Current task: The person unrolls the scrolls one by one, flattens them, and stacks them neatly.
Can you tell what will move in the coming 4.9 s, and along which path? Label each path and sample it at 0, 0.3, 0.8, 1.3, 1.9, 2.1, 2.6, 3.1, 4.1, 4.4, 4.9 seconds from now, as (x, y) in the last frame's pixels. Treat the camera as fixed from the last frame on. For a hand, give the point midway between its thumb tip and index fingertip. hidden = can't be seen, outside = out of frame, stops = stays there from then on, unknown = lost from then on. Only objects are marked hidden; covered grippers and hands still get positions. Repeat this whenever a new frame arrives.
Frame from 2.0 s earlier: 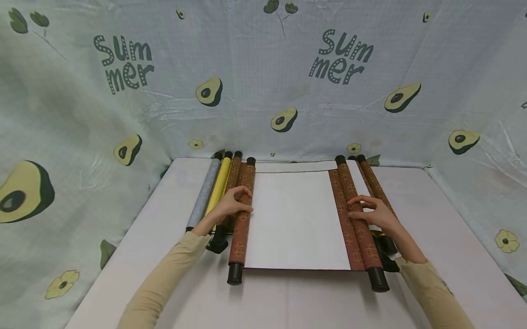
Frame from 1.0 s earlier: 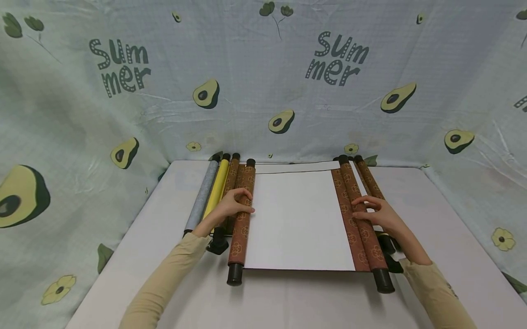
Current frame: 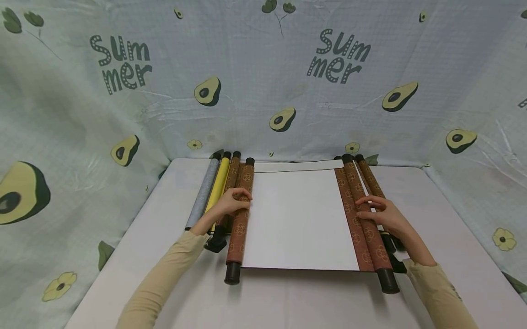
left hand: (248, 202) (249, 203) (246, 202) (246, 202) (244, 202) (244, 201) (242, 204) (240, 200) (236, 202) stops
right hand: (353, 208) (353, 208) (355, 208) (357, 207) (360, 209) (361, 209) (363, 208) (366, 208) (374, 210) (377, 211) (380, 212)

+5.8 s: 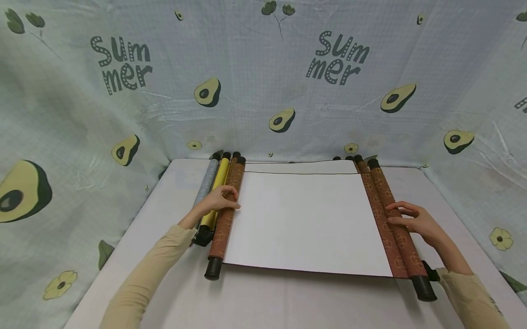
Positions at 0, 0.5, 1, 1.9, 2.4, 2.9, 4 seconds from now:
left hand: (235, 203) (230, 203) (230, 201) (228, 198) stops
right hand: (384, 214) (386, 213) (389, 212) (390, 210) (394, 210) (395, 209) (398, 213)

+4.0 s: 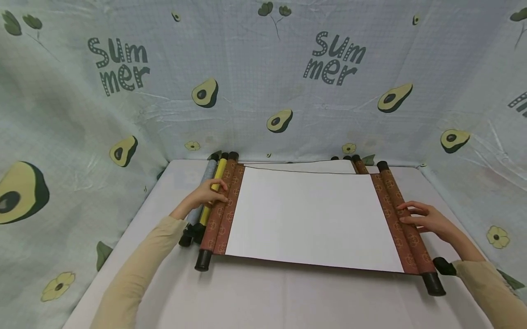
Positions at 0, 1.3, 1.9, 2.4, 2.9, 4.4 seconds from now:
red-brown patterned scroll with white paper: (310, 216) (317, 193) (318, 186) (316, 189) stops
left hand: (224, 195) (232, 175) (233, 173) (233, 176) (238, 181) (240, 229)
right hand: (396, 212) (394, 187) (394, 175) (390, 179) (388, 185) (401, 226)

